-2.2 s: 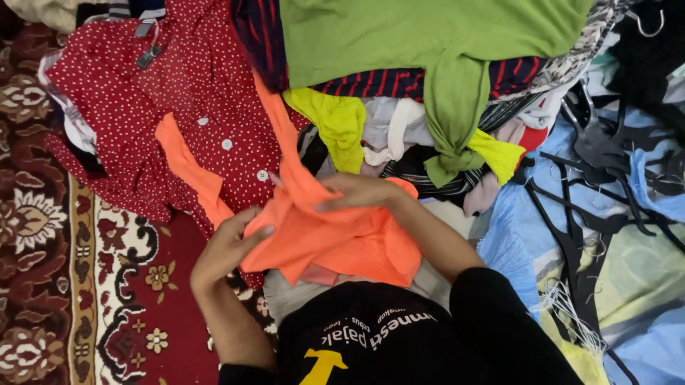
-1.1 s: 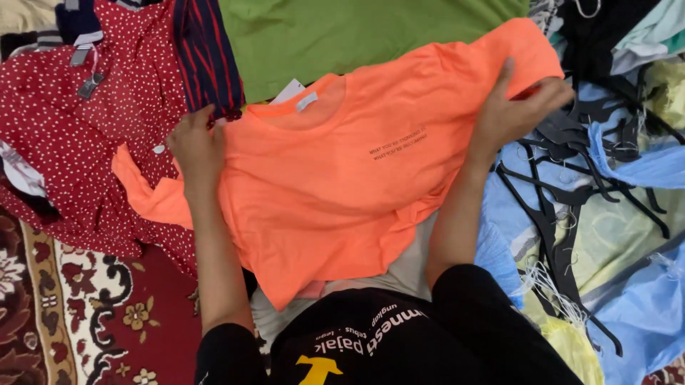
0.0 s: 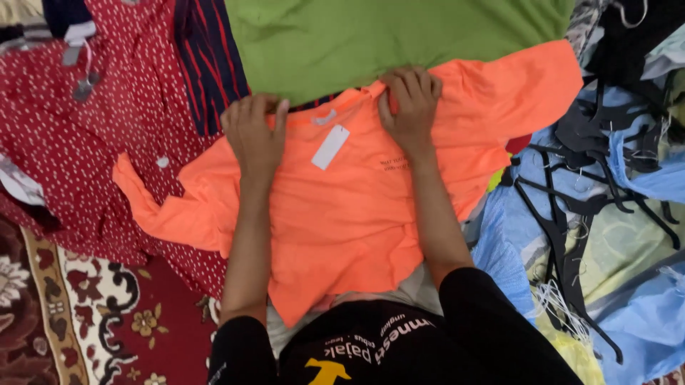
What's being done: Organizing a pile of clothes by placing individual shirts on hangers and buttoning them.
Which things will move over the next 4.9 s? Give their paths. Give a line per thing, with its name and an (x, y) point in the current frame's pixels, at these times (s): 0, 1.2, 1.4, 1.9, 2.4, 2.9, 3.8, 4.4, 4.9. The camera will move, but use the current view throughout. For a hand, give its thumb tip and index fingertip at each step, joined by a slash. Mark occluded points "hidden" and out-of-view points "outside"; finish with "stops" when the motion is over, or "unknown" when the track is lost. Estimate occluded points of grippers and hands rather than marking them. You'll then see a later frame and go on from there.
neon orange shirt: (342, 198) (340, 200) (338, 209) (350, 210) (360, 165) (364, 140) (365, 135) (365, 163) (364, 162)
left hand: (286, 103)/(275, 103) (275, 121)/(268, 114) (281, 123)/(271, 116) (263, 137)/(258, 142) (210, 67)/(202, 60) (276, 127)/(247, 108) (254, 170)/(248, 155) (227, 209)/(221, 190) (330, 101)/(324, 85)
right hand: (385, 89)/(382, 77) (383, 98)/(381, 86) (385, 102)/(384, 90) (433, 123)/(445, 109) (511, 53)/(519, 46) (456, 128)/(470, 104) (505, 172)/(505, 172) (526, 194)/(545, 181) (409, 74)/(426, 40)

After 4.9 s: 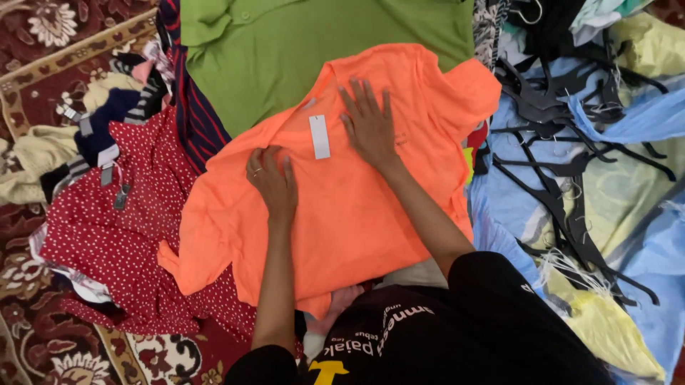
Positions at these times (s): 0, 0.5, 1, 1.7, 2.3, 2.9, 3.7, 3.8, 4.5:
neon orange shirt: (337, 192) (331, 170) stops
black plastic hanger: (549, 200) (549, 200) (549, 200) (549, 200) (557, 181) (521, 128) (338, 118) (339, 116) (342, 122)
left hand: (288, 158)/(279, 148) (266, 133)/(242, 113) (256, 138)/(235, 122) (247, 146)/(228, 133) (252, 144)/(233, 131) (257, 139)/(236, 126) (254, 146)/(235, 131) stops
right hand: (341, 114)/(343, 85) (339, 101)/(346, 70) (369, 133)/(363, 116) (517, 179)/(537, 169) (550, 191)/(571, 192) (524, 133)/(546, 122) (325, 164)/(337, 128) (331, 159)/(345, 123) (362, 136)/(366, 126)

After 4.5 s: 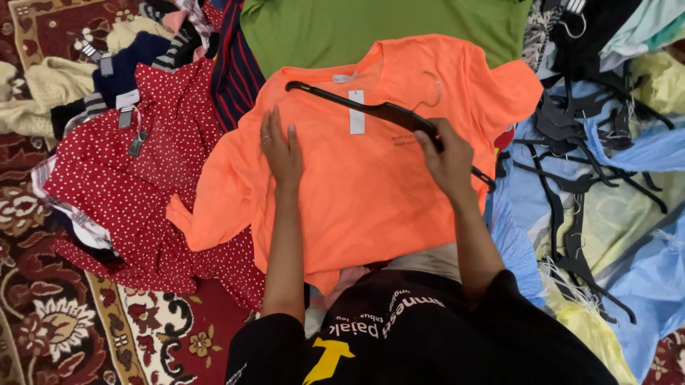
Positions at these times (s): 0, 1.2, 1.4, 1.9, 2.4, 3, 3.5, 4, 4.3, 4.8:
black plastic hanger: (398, 115) (347, 83) (325, 90) (300, 76) (289, 80) (317, 84) (301, 81) (318, 92) (337, 90) (375, 61)
left hand: (293, 126)/(277, 107) (302, 76)/(297, 80) (293, 68)/(291, 73) (292, 78)/(278, 74) (275, 87)/(264, 79) (305, 87)/(295, 77) (285, 86)/(277, 73) (306, 95)/(295, 79) (316, 96)/(303, 77) (290, 95)/(276, 91)
right hand: (416, 134)/(422, 125) (363, 83)/(367, 83) (330, 98)/(333, 93) (350, 75)/(348, 70) (398, 64)/(403, 44) (431, 63)/(425, 43) (430, 61)/(428, 38) (418, 87)/(403, 48) (367, 86)/(374, 75) (408, 64)/(413, 54)

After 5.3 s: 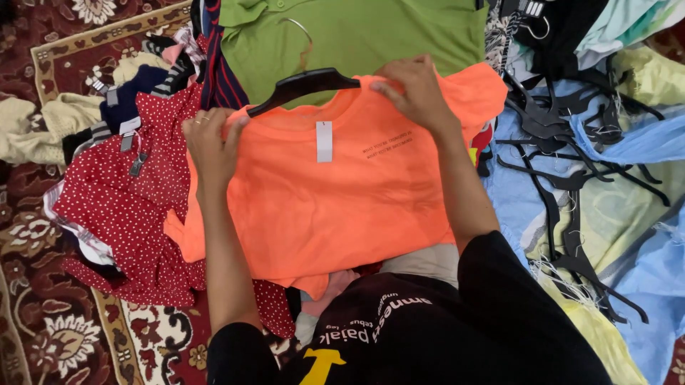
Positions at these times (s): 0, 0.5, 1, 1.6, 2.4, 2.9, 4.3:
neon orange shirt: (334, 182) (335, 192) (336, 191) (325, 139) (305, 61) (357, 47) (324, 87)
black plastic hanger: (307, 82) (331, 103) (325, 109) outside outside outside hidden
left hand: (249, 115)/(236, 118) (268, 124)/(259, 125) (268, 130)/(263, 129) (263, 130)/(188, 105) (152, 57)/(106, 32) (320, 84)/(303, 60) (286, 222)/(265, 209)
right hand: (373, 86)/(378, 77) (353, 90)/(348, 53) (351, 86)/(339, 48) (406, 47)/(408, 27) outside (494, 17)/(498, 10) (297, 202)/(277, 194)

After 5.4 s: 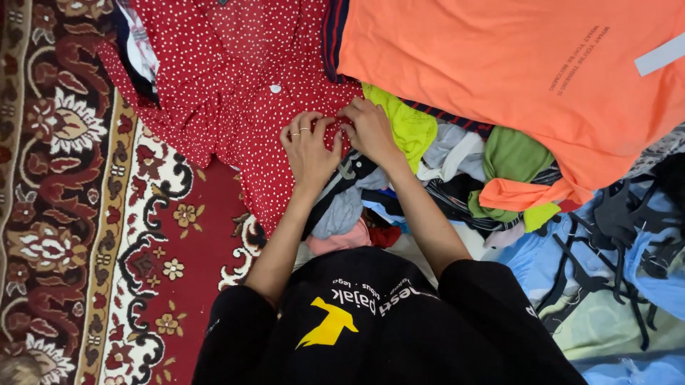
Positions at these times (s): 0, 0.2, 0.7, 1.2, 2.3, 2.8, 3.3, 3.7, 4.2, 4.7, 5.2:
red polka-dot blouse: (252, 70) (252, 70) (252, 70) (252, 70) (246, 71) (246, 71) (283, 157) (290, 171) (369, 144) (481, 120) (460, 100)
left hand: (339, 132)/(331, 122) (337, 131)/(331, 123) (329, 123)/(329, 126) (334, 129)/(330, 130) (352, 151)/(342, 138) (288, 126)/(290, 126) (355, 199)/(360, 204) (245, 183)/(244, 212) (212, 142)/(179, 130) (365, 38)/outside (365, 67)/(328, 62)
right hand: (342, 125)/(340, 117) (342, 131)/(341, 125) (340, 120)/(342, 116) (337, 127)/(339, 123) (351, 118)/(350, 109) (379, 117)/(375, 113) (296, 141)/(320, 127) (349, 206)/(351, 210) (526, 154)/(527, 144) (671, 165)/(684, 152) (529, 171)/(537, 171)

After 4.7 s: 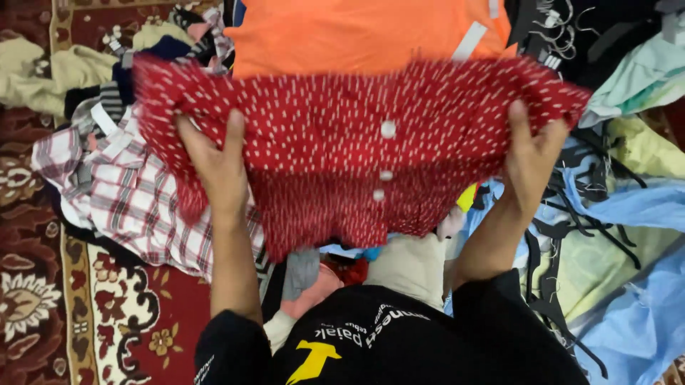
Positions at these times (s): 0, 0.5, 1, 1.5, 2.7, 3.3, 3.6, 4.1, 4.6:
red polka-dot blouse: (369, 134) (365, 119) (362, 152) (358, 187) (350, 112) (349, 120) stops
left hand: (234, 118)/(193, 96) (266, 131)/(237, 139) (285, 202)/(276, 217) (287, 145)/(267, 125) (326, 130)/(330, 128) (350, 146)/(343, 144) (348, 145)/(344, 142) (344, 141)/(342, 142) (328, 143)/(326, 144)
right hand: (517, 107)/(521, 93) (445, 150)/(454, 147) (446, 181)/(456, 194) (444, 143)/(466, 120) (375, 136)/(370, 128) (355, 146)/(356, 140) (353, 148)/(354, 144) (345, 155)/(344, 153) (366, 139)/(368, 135)

